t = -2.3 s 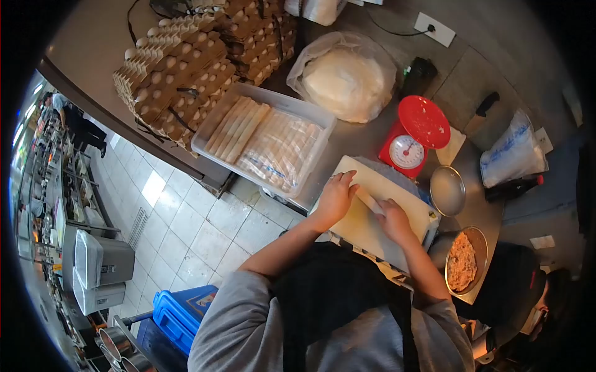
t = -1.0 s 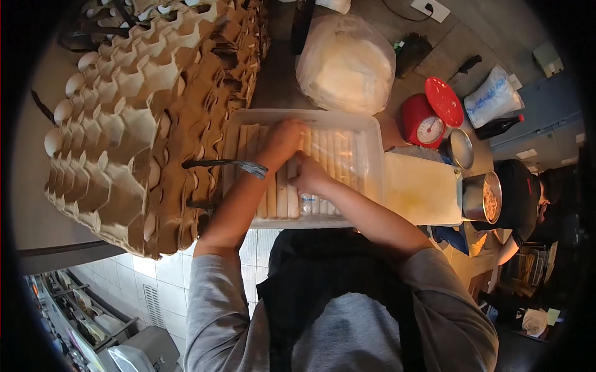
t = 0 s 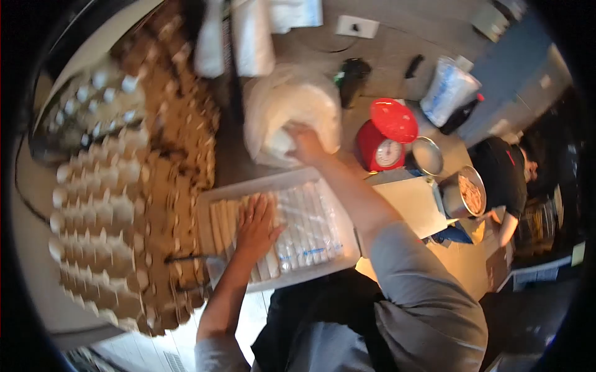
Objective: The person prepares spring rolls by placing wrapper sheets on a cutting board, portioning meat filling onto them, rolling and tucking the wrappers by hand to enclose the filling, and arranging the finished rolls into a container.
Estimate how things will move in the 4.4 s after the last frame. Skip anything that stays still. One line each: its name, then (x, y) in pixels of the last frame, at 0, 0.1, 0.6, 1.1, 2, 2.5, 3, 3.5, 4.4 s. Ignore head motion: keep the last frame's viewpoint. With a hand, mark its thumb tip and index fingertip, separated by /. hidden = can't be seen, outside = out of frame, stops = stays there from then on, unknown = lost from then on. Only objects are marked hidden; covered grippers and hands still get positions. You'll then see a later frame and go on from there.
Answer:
round spring roll wrapper: (291, 126) (294, 124) (301, 120) (402, 178) (410, 202) (393, 215) stops
portion of meat filling: hidden hidden hidden hidden hidden hidden hidden (459, 189) (480, 176)
left hand: (281, 228)/(269, 202) (282, 228)/(271, 202) (280, 231)/(271, 202) (349, 198)/(360, 188) (404, 206)/(393, 189) (375, 203)/(366, 187) (386, 213)/(386, 197) (457, 187)/(450, 184) (447, 199)/(435, 187)
right hand: (287, 154)/(282, 128) (288, 152)/(282, 131) (310, 89)/(307, 90) (440, 136)/(439, 136) (442, 193)/(442, 186) (428, 206)/(429, 199) (456, 194)/(455, 187) (460, 190)/(457, 191) (479, 177)/(477, 169)

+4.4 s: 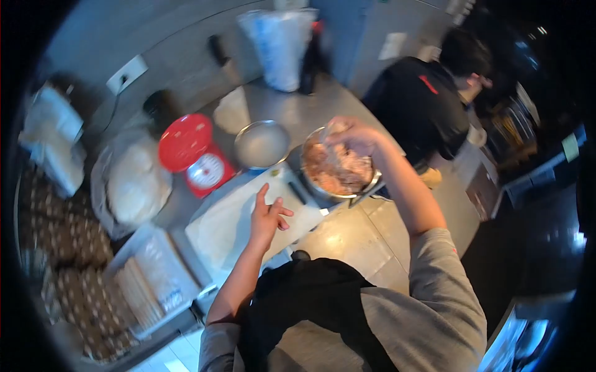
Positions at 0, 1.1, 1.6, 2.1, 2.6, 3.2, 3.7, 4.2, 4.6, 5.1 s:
portion of meat filling: (335, 136) (182, 139) stops
left hand: (279, 198)/(267, 186) (219, 270)/(212, 258) (230, 260)/(227, 248) (230, 266)/(227, 255) (225, 276)/(224, 267) (222, 275)/(220, 266) (227, 272)/(225, 263) (231, 275)/(229, 266) (231, 273)/(230, 264) (224, 276)/(223, 267)
right hand: (327, 141)/(325, 129) (184, 123)/(184, 113) (332, 149)/(330, 145) (236, 158)/(239, 146) (234, 153)/(234, 145) (214, 146)/(215, 145) (237, 171)/(240, 168) (230, 169)/(230, 168) (178, 134)/(171, 128) (181, 163)/(177, 147)

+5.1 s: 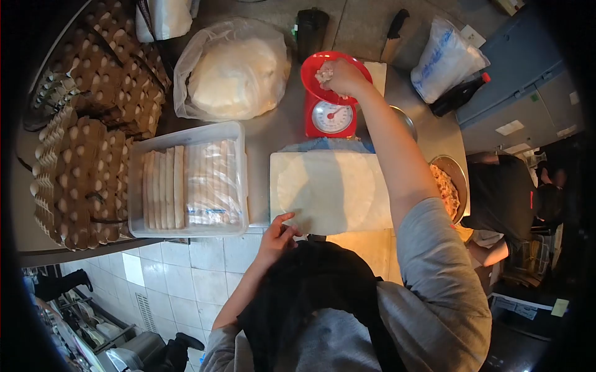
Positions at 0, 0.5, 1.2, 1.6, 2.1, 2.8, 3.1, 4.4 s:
portion of meat filling: (329, 75) (329, 182) (328, 192) (341, 193) (345, 192) (340, 193) (331, 195) (330, 192)
left hand: (295, 227)/(293, 215) (314, 207)/(305, 179) (323, 198)/(326, 189) (344, 206)/(345, 177) (352, 201)/(357, 180) (331, 205)/(339, 186) (317, 203)/(326, 188) (345, 202)/(348, 187)
right hand: (322, 93)/(323, 75) (330, 195)/(322, 182) (339, 201)/(335, 197) (354, 196)/(353, 187) (359, 198)/(359, 189) (458, 191)/(462, 182) (415, 188)/(416, 181) (355, 198)/(359, 188)

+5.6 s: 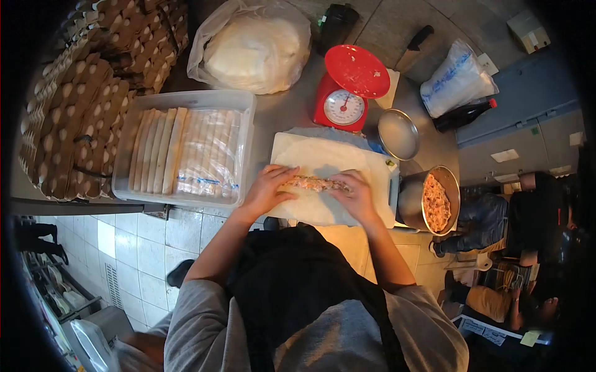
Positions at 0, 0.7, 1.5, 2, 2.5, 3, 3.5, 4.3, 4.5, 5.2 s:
portion of meat filling: (314, 183) (325, 183) (327, 185) (339, 186) (334, 185) (340, 186) (333, 186) (343, 188) (337, 186) hidden
left hand: (292, 190)/(297, 171) (333, 193)/(336, 184) (362, 195)/(366, 187) (319, 191)/(324, 180) (308, 194)/(314, 178) (337, 192)/(340, 186) (363, 194)/(365, 186) (300, 191)/(305, 178) (292, 192)/(295, 176) (316, 212)/(329, 199)
right hand: (330, 194)/(332, 180) (344, 191)/(346, 183) (364, 197)/(374, 178) (363, 196)/(366, 186) (360, 193)/(361, 182) (355, 192)/(357, 184) (367, 197)/(372, 181) (369, 197)/(372, 188) (368, 200)/(371, 186) (352, 173)/(355, 169)

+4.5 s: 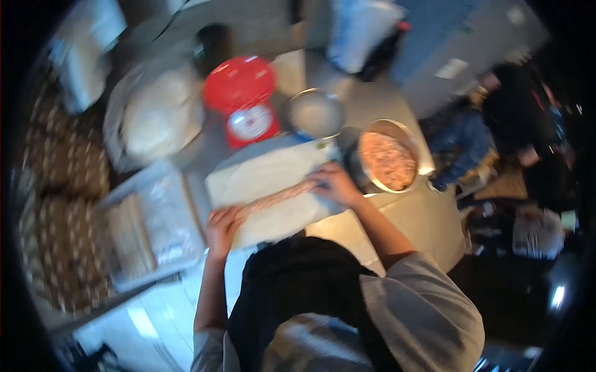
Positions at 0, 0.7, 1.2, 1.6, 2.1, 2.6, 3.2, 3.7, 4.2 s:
left hand: (240, 222)/(234, 208) (264, 231)/(266, 216) (276, 209)/(272, 191) (276, 212)/(275, 197) (261, 220)/(260, 209) (254, 223)/(247, 212) (260, 180)/(261, 172) stops
right hand: (313, 193)/(309, 179) (282, 179)/(282, 173) (292, 198)/(283, 191) (293, 202)/(283, 193) (271, 215)/(262, 205) (260, 224)/(250, 211) (302, 204)/(293, 194) (281, 215)/(273, 203) (257, 229)/(246, 214)

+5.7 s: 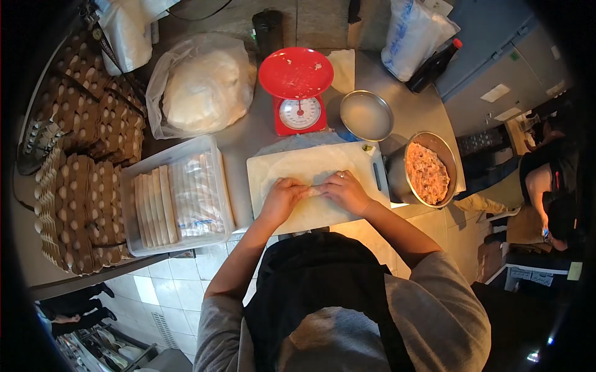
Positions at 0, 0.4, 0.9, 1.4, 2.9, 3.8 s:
round spring roll wrapper: (312, 187) (310, 182) (308, 174) (307, 174) (303, 168) (300, 169)
left hand: (302, 194)/(306, 184) (303, 175)/(302, 172) (301, 162)/(298, 160) (308, 182)/(306, 170) (283, 185)/(278, 163) (283, 183)/(278, 163)
right hand: (326, 198)/(320, 190) (322, 185)/(319, 178) (322, 178)/(316, 169) (319, 180)/(312, 167) (349, 143)/(357, 125) (304, 164)/(307, 146)

